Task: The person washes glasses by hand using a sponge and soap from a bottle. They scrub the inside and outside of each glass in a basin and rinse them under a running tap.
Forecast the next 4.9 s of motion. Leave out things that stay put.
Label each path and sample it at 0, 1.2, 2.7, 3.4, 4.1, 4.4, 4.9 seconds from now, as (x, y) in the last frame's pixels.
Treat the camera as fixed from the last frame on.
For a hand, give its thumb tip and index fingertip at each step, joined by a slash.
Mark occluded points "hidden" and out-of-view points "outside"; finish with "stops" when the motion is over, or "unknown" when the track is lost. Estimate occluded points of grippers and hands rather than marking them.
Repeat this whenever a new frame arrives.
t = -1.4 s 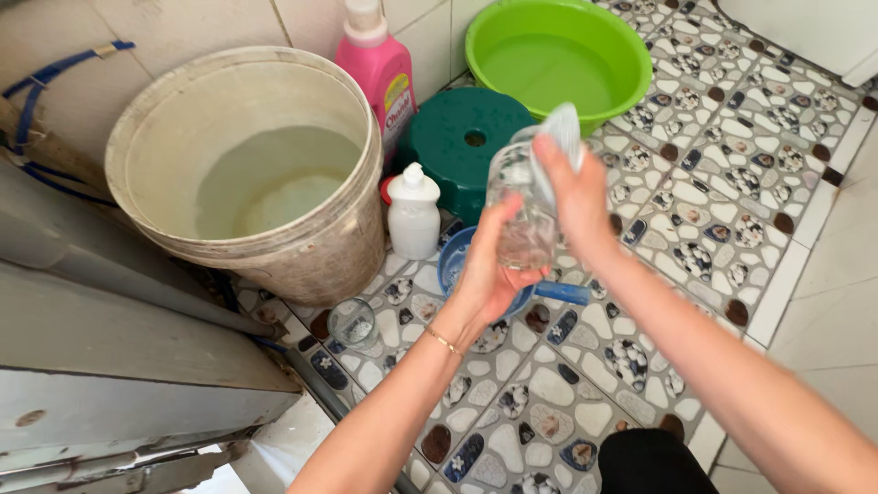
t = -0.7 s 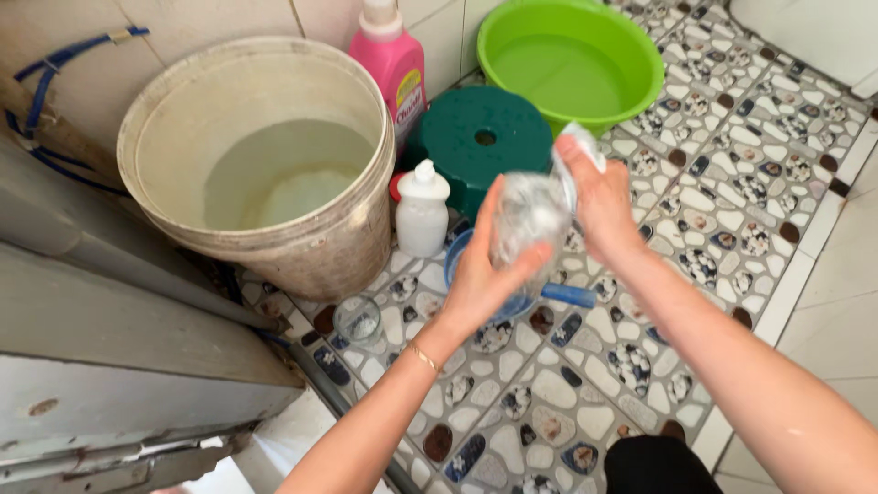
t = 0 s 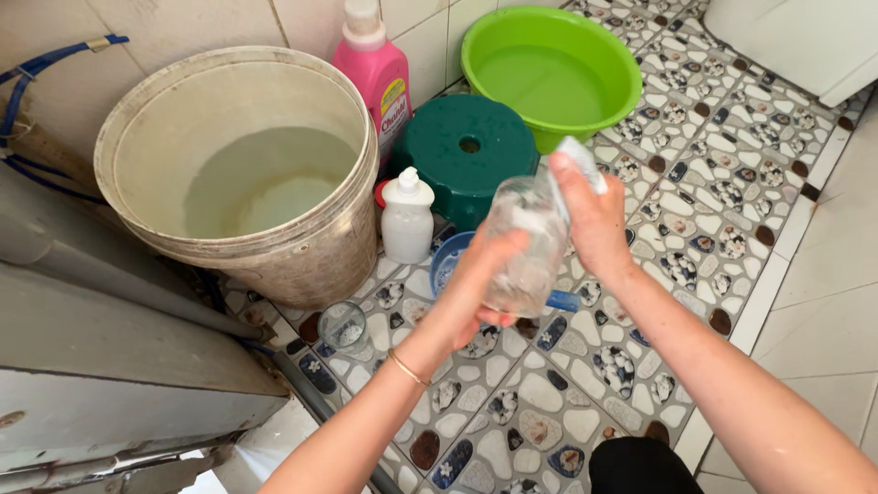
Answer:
clear glass mug with handle: (525, 247) (480, 235) (468, 245) (441, 334) (415, 331) stops
clear drinking glass: (343, 327) (343, 327) (343, 327) (343, 327) (343, 327) (336, 324) (397, 280)
gray scrubbing sponge: (575, 174) (507, 198) (512, 231) (531, 251) (547, 252) (546, 251) (460, 278)
left hand: (517, 239)/(515, 217) (475, 229)/(456, 205) (497, 268)/(441, 195) (463, 370)/(416, 307) (416, 360)/(368, 341) (374, 328)/(318, 321) (420, 305)/(395, 253)
right hand: (560, 159)/(548, 182) (493, 204)/(521, 158) (510, 186)/(496, 197) (507, 254)/(509, 252) (546, 208)/(529, 233) (553, 206)/(528, 230) (483, 245)/(454, 251)

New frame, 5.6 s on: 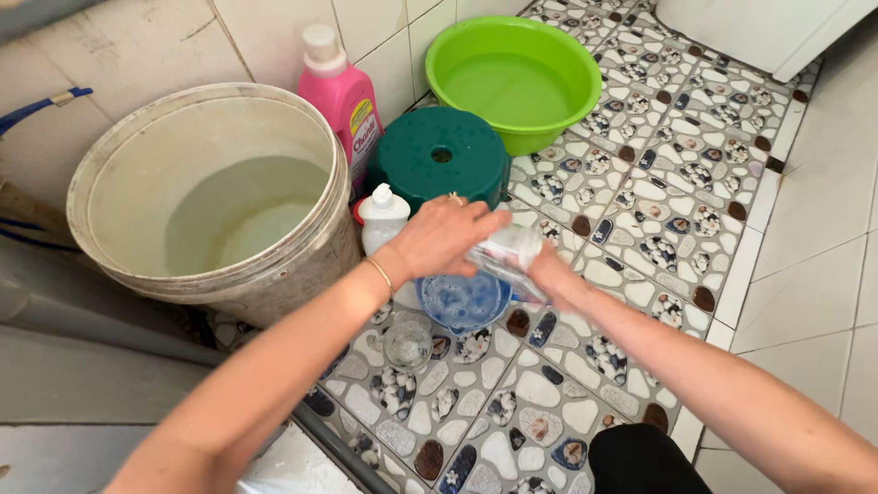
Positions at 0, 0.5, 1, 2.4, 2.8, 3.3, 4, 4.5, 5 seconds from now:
clear drinking glass: (502, 250) (520, 225) (522, 213) (469, 172) (448, 188) (430, 204) (376, 286) stops
gray scrubbing sponge: (521, 272) (531, 256) (535, 237) (498, 194) (498, 223) (552, 205) (482, 280) (448, 286) (454, 275)
left hand: (468, 269)/(501, 223) (477, 227)/(523, 183) (479, 224)/(532, 183) (460, 150)/(505, 162) (453, 166)/(481, 183) (456, 222)/(416, 185) (398, 309)/(365, 274) (383, 315)/(343, 283) (382, 322)/(358, 290)
right hand: (508, 248)/(509, 239) (507, 245)/(507, 233) (507, 238)/(509, 228) (496, 197)/(500, 171) (475, 230)/(483, 202) (539, 202)/(542, 183) (486, 260)/(494, 248) (445, 305)/(441, 281) (453, 289)/(448, 269)

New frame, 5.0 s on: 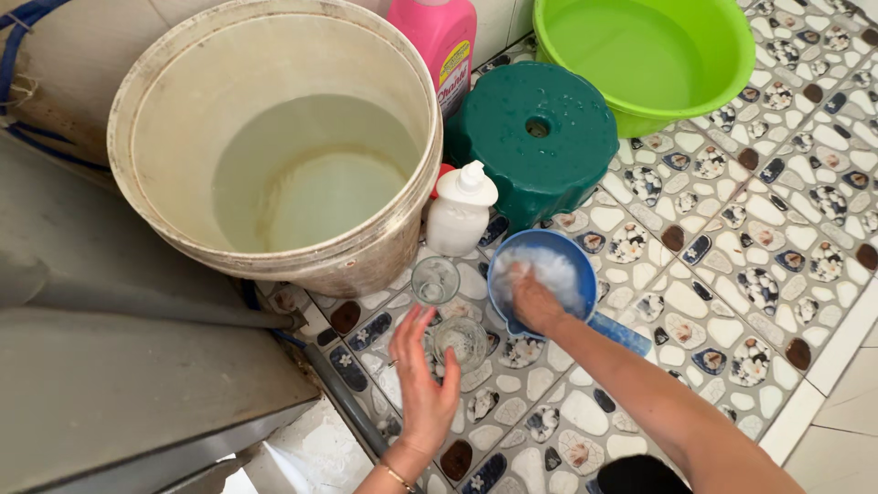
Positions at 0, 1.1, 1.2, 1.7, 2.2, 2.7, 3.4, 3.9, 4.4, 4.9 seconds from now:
clear glass mug with handle: (460, 343) (460, 343) (460, 343) (460, 343) (460, 343) (460, 343) (460, 343) (460, 343) (466, 346) (497, 326)
clear drinking glass: (435, 281) (435, 281) (435, 281) (435, 281) (435, 281) (435, 281) (435, 281) (435, 281) (441, 296) (463, 313)
gray scrubbing sponge: (521, 279) (468, 320) (467, 320) (468, 303) (486, 303) (482, 287) (597, 271) (610, 291) (605, 310) (627, 302)
blue plastic water scoop: (542, 283) (565, 257) (563, 243) (540, 208) (547, 179) (564, 91) (553, 94) stops
left hand: (453, 349)/(432, 309) (459, 297)/(445, 292) (459, 291)/(439, 288) (467, 260)/(467, 265) (476, 259)/(500, 261) (475, 243)/(478, 267) (497, 302)/(481, 269) (442, 317)/(445, 312) (442, 328)/(445, 318) (476, 333)/(481, 328)
right hand: (517, 295)/(515, 270) (593, 341)/(614, 342) (594, 332)/(617, 329) (586, 311)/(627, 309) (602, 285)/(654, 263) (581, 144)/(574, 163) (577, 258)/(582, 252) (594, 263)/(597, 276) (582, 288)/(589, 298) (606, 284)/(612, 297)

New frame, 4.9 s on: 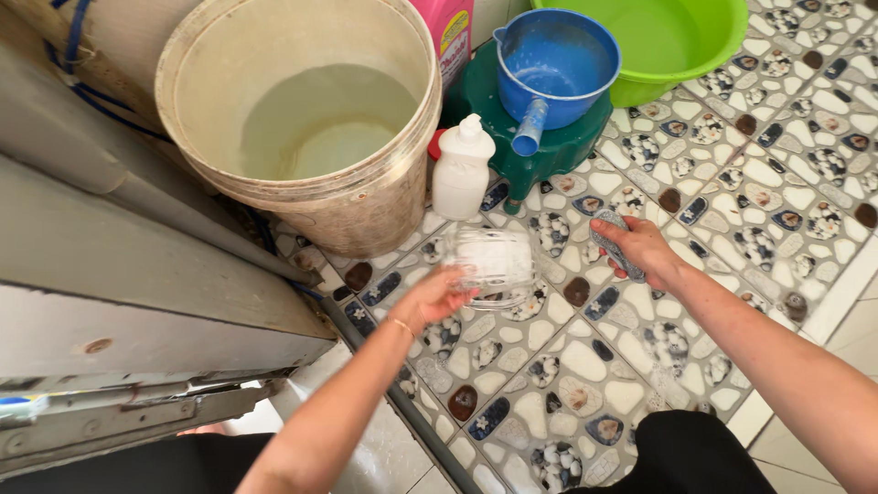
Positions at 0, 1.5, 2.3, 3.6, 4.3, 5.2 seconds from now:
clear glass mug with handle: (495, 265) outside hidden hidden hidden hidden
clear drinking glass: (464, 250) outside hidden hidden hidden hidden
gray scrubbing sponge: (613, 240) outside hidden hidden hidden hidden
left hand: (476, 271)/(482, 270) (657, 69)/(672, 81) unknown
right hand: (593, 223)/(601, 238) outside unknown

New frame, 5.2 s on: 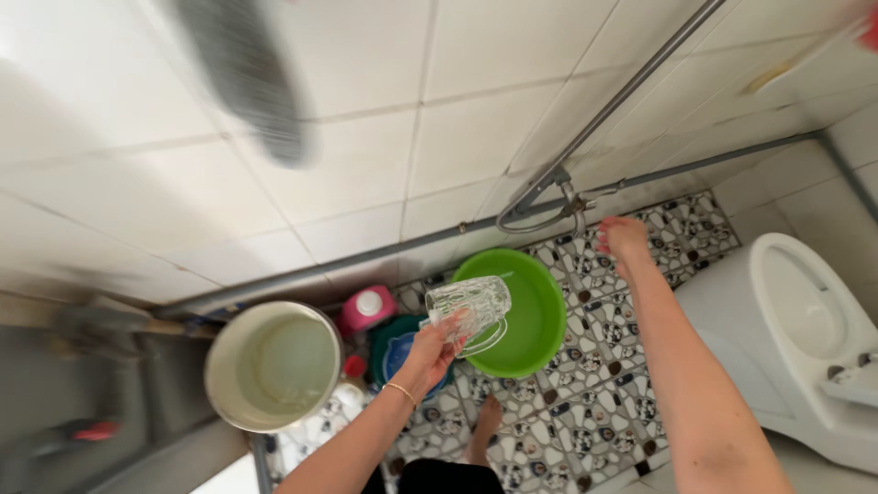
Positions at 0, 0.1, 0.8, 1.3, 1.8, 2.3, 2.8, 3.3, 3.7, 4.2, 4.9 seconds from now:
clear glass mug with handle: (473, 305) (487, 304) (530, 280) (552, 270) (577, 263) (570, 283) (557, 282) (561, 283) (568, 290) (544, 289) (548, 293)
clear drinking glass: (443, 306) (457, 306) (504, 288) (522, 276) (550, 282) (540, 271) (531, 262) (534, 267) (554, 254) (523, 281) (503, 297)
left hand: (456, 314)/(460, 316) (469, 313)/(473, 314) (525, 277)/(523, 283) (536, 269)/(534, 274) (538, 260)/(539, 280) (557, 248)/(547, 265) (547, 247)/(543, 255) (533, 244)/(534, 253) (564, 267)/(543, 237) (510, 259)/(524, 266) (493, 281)/(512, 286)
right hand: (611, 228)/(603, 221) (606, 217)/(597, 213) (522, 233)/(526, 246) (547, 291)/(551, 282) (586, 268)/(588, 277) (595, 264)/(569, 283) (570, 265)/(556, 275) (572, 263)/(565, 284) (574, 285)/(582, 303) (546, 271)/(548, 287) (545, 275)/(546, 288)

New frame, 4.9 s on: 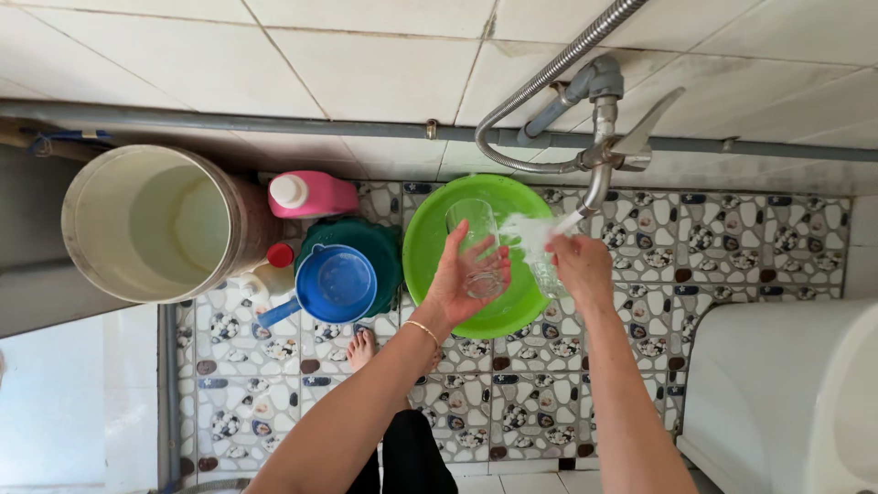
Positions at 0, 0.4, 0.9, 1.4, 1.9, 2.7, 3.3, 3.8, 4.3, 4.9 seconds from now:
clear glass mug with handle: (549, 263) (582, 324) (598, 317) (602, 275) (568, 225) (516, 228) (472, 224) (245, 277) (250, 282) (352, 337)
clear drinking glass: (476, 250) (543, 230) (578, 228) (549, 276) (562, 264) (565, 245) (496, 272) (235, 307) (309, 251) (374, 360)
blue plastic water scoop: (336, 283) (336, 283) (336, 283) (336, 283) (336, 283) (336, 283) (336, 283) (336, 283) (310, 221) (693, 270)
left hand: (465, 223)/(499, 236) (558, 263)/(535, 220) (610, 245)/(571, 202) (566, 268)/(567, 259) (572, 269)/(577, 247) (584, 272)/(539, 227) (510, 303)/(477, 248) (250, 330)/(222, 285) (297, 293)/(291, 277) (390, 362)/(377, 348)
right hand: (554, 236)/(550, 255) (597, 304)/(583, 318) (609, 294)/(594, 313) (604, 285)/(590, 282) (585, 267)/(582, 249) (677, 170)/(715, 117) (699, 168)/(704, 170) (312, 245)/(290, 264) (353, 269)/(343, 270) (641, 262)/(594, 232)

